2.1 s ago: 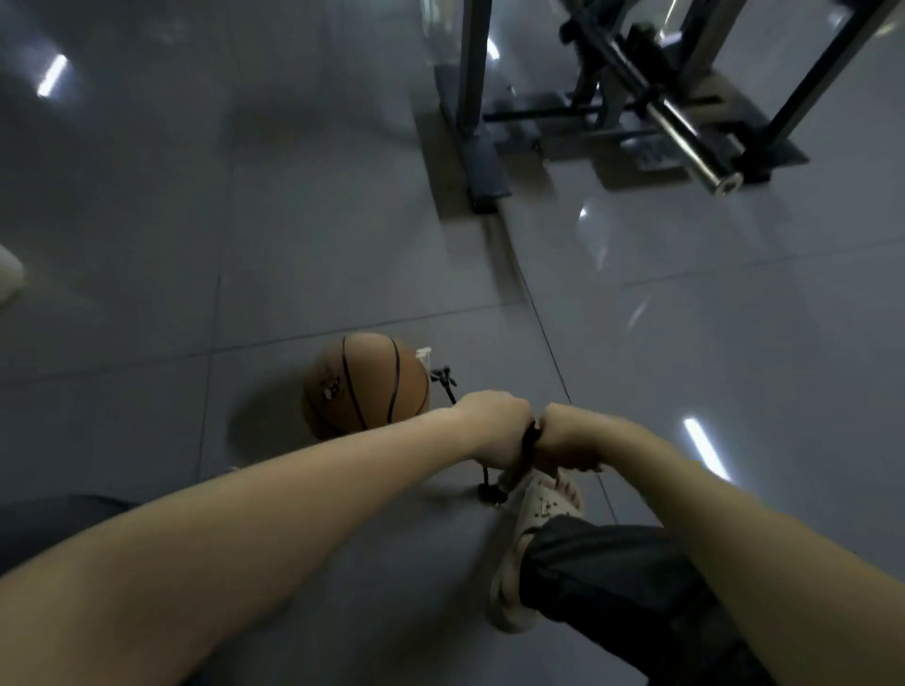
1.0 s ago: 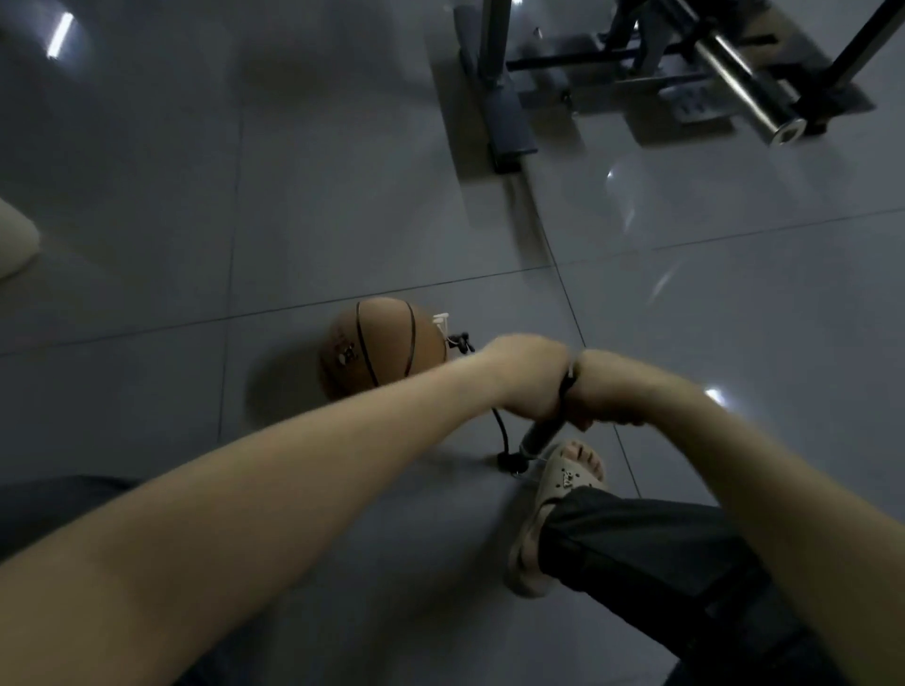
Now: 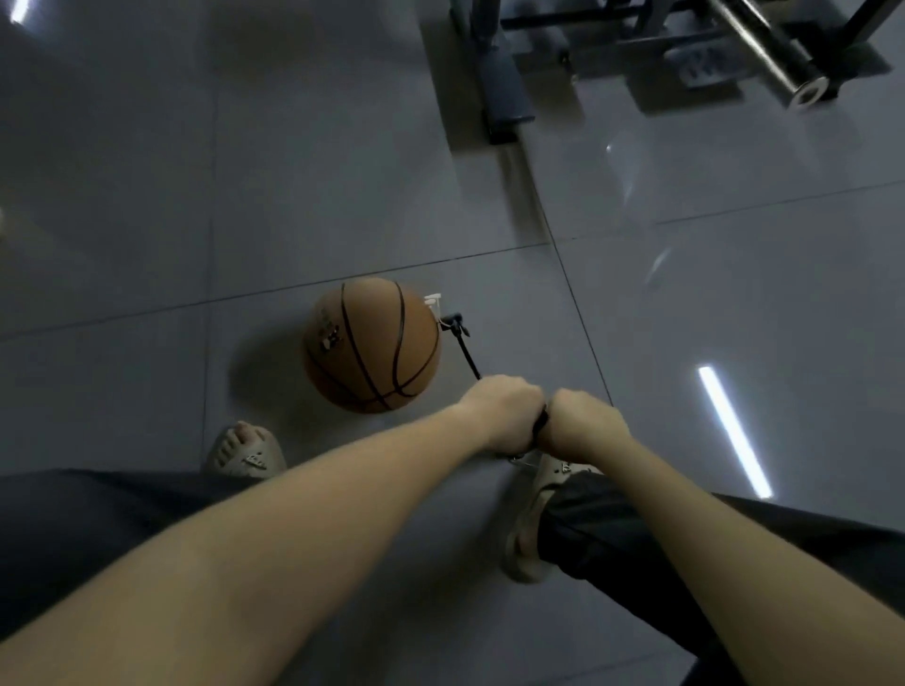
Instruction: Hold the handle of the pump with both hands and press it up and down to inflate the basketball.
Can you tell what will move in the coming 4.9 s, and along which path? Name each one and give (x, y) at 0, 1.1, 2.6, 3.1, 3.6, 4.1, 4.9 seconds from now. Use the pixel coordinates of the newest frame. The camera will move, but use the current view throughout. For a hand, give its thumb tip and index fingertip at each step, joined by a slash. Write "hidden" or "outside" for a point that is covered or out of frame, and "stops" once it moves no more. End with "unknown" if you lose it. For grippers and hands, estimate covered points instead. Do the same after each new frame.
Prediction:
black floor pump with hose and needle: (540, 424) (556, 417) (474, 423) (474, 423) (561, 442) (552, 415) (563, 410)
orange basketball: (371, 344) (371, 344) (357, 328) (344, 334) (388, 333) stops
left hand: (525, 427)/(522, 425) (551, 389)/(542, 389) (366, 339)/(324, 294) (363, 335)/(309, 289) (546, 461)/(541, 438) (549, 397)/(542, 380) (560, 396)/(553, 382)
right hand: (540, 433)/(552, 432) (579, 407)/(594, 410) (376, 334)/(400, 298) (387, 337)/(416, 311) (581, 476)/(592, 450) (569, 408)/(580, 407) (572, 416)/(596, 411)

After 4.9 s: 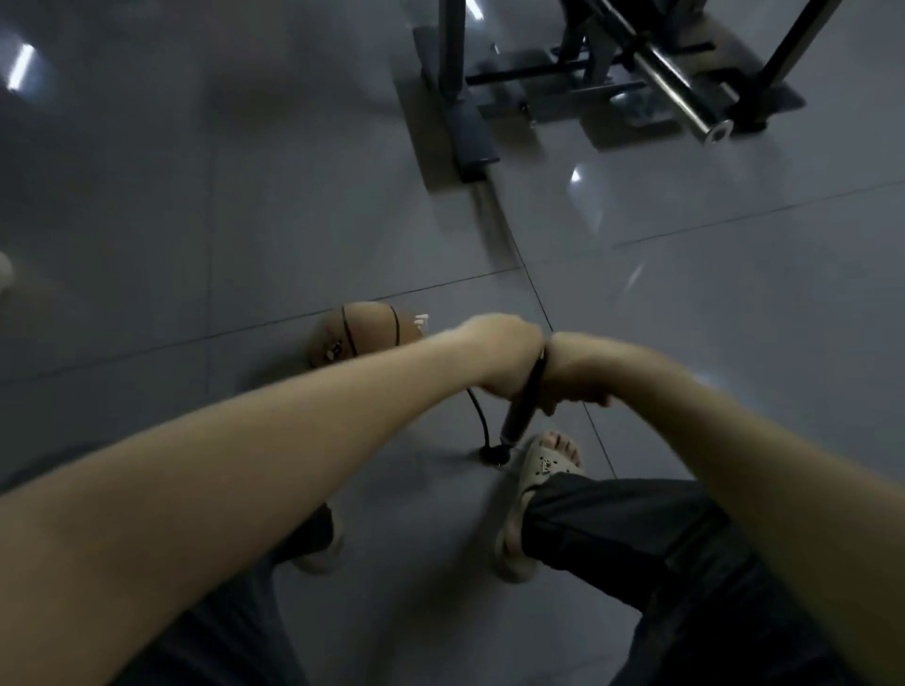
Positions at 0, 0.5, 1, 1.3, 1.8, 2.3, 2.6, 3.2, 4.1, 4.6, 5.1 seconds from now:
black floor pump with hose and needle: (525, 403) (515, 413) (520, 425) (524, 407) (514, 435) (519, 397) (520, 426) (523, 413) (519, 422) (529, 390) (521, 418)
left hand: (521, 392)/(513, 379) (514, 406)/(503, 393) (511, 410)/(505, 414) (532, 409)/(511, 388) (512, 428)/(501, 425) (542, 388)/(513, 363) (516, 424)/(505, 419) (527, 410)/(508, 397) (516, 421)/(504, 419) (557, 383)/(528, 361) (514, 427)/(506, 417)
right hand: (532, 408)/(552, 402) (519, 433)/(533, 419) (512, 432)/(530, 424) (531, 420)/(541, 410) (514, 434)/(525, 428) (541, 386)/(547, 385) (516, 432)/(531, 426) (519, 422)/(532, 416) (517, 429)/(528, 424) (558, 380)/(561, 376) (521, 434)/(533, 427)

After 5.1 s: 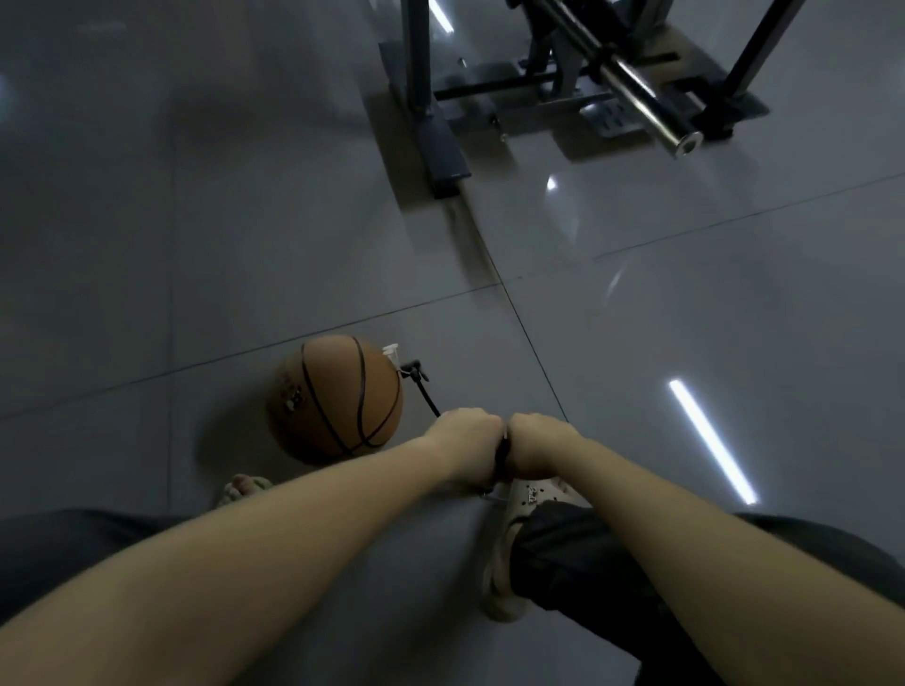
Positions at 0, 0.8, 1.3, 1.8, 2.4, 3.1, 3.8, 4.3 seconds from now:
black floor pump with hose and needle: (502, 453) (500, 460) (504, 444) (502, 429) (505, 457) (505, 459) (509, 452) (511, 416)
left hand: (494, 464)/(485, 454) (496, 460)/(484, 450) (501, 443)/(487, 434) (519, 434)/(490, 416) (490, 455)/(488, 451) (491, 466)/(482, 463) (491, 457)/(485, 453) (535, 415)/(508, 403)
right hand: (502, 471)/(514, 463) (496, 465)/(512, 454) (500, 455)/(515, 443) (518, 436)/(531, 434) (497, 469)/(509, 463) (501, 466)/(513, 460) (502, 462)/(518, 455) (531, 412)/(535, 407)

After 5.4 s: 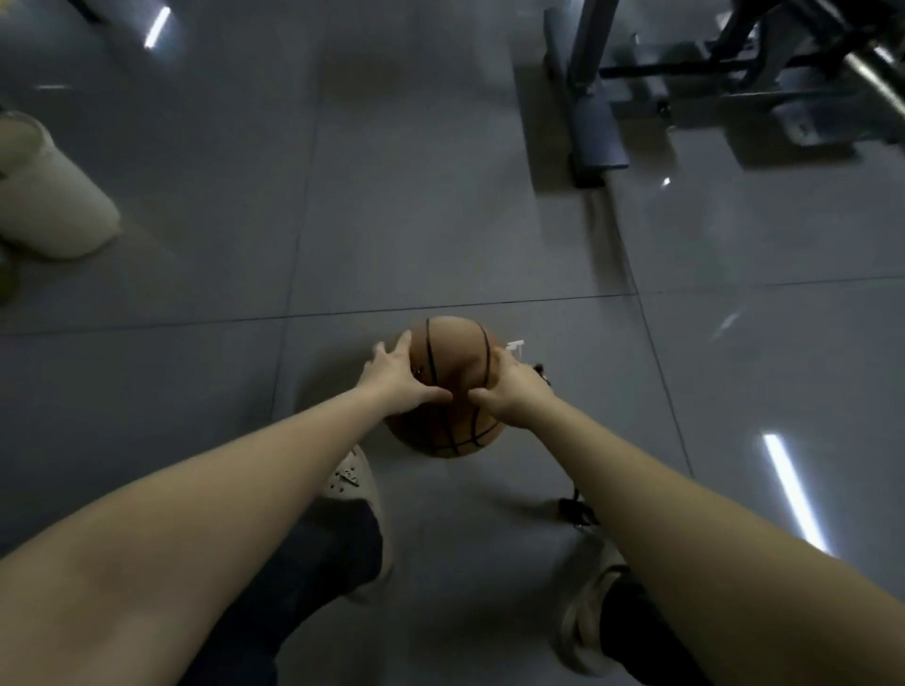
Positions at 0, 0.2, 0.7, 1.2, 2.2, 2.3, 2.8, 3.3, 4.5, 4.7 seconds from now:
black floor pump with hose and needle: (580, 512) (580, 512) (580, 512) (580, 512) (615, 489) (610, 491) (660, 465) (618, 493) (666, 470) (641, 489)
orange basketball: (448, 386) (446, 378) (446, 377) (458, 389) (528, 417) stops
left hand: (449, 394)/(404, 333) (450, 389)/(411, 327) (446, 391)/(410, 330) (471, 390)/(436, 345) (638, 501)/(628, 495) (625, 503)/(620, 501) (750, 524)/(712, 477) (630, 496)/(628, 491) (746, 519)/(726, 489) (655, 492)/(646, 491)
right hand: (472, 394)/(490, 358) (460, 377)/(491, 342) (461, 375)/(487, 358) (570, 426)/(602, 434) (639, 518)/(642, 510) (636, 518)/(639, 511) (737, 497)/(767, 505) (635, 521)/(649, 514) (718, 502)/(732, 501) (656, 525)/(669, 524)

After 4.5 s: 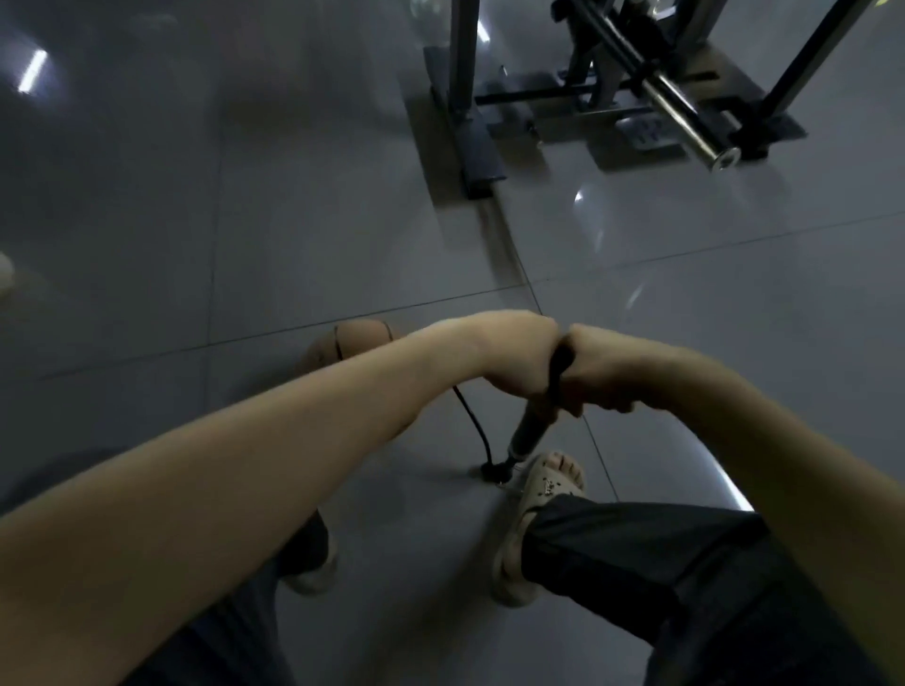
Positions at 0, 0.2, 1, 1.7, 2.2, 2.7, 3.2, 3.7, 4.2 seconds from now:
black floor pump with hose and needle: (540, 410) (534, 433) (527, 434) (539, 409) (530, 435) (534, 432) (538, 414) (526, 430) (537, 415)
left hand: (559, 413)/(542, 393) (521, 421)/(516, 422) (520, 427)/(513, 419) (558, 407)/(545, 386) (517, 434)/(512, 428) (519, 428)/(517, 425) (560, 404)/(546, 388) (516, 429)/(512, 423) (563, 402)/(553, 382)
right hand: (542, 406)/(556, 406) (525, 445)/(535, 444) (516, 449)/(526, 439) (546, 406)/(567, 404) (521, 446)/(529, 439) (524, 441)/(532, 439) (551, 401)/(559, 401) (516, 447)/(525, 436) (556, 405)/(564, 405)

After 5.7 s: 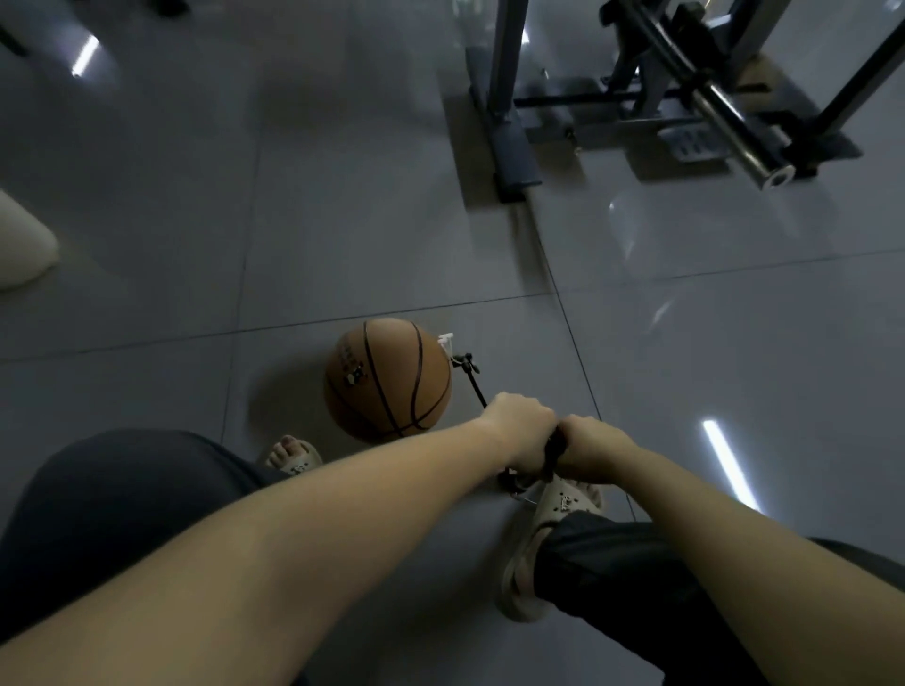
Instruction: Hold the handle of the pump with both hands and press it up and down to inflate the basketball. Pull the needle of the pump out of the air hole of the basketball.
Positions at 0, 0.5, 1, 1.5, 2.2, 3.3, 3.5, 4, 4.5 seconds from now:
black floor pump with hose and needle: (550, 455) (513, 451) (513, 451) (513, 451) (534, 454) (538, 456) (539, 457) (533, 445) (528, 448)
orange basketball: (387, 380) (384, 369) (375, 357) (376, 371) (372, 374) (378, 373) (376, 375) (376, 377) (359, 394)
left hand: (546, 455)/(534, 439) (414, 392)/(373, 323) (403, 390)/(366, 324) (390, 415)/(362, 339) (412, 388)/(394, 338) (421, 370)/(396, 334) (417, 369)/(392, 332) (416, 359)/(389, 328) (446, 370)/(448, 348)
right hand: (547, 464)/(555, 462) (489, 378)/(491, 383) (406, 366)/(435, 343) (414, 387)/(428, 364) (440, 371)/(449, 374) (440, 365)/(444, 379) (448, 363)/(456, 378) (470, 343)/(478, 356) (467, 394)/(467, 381)

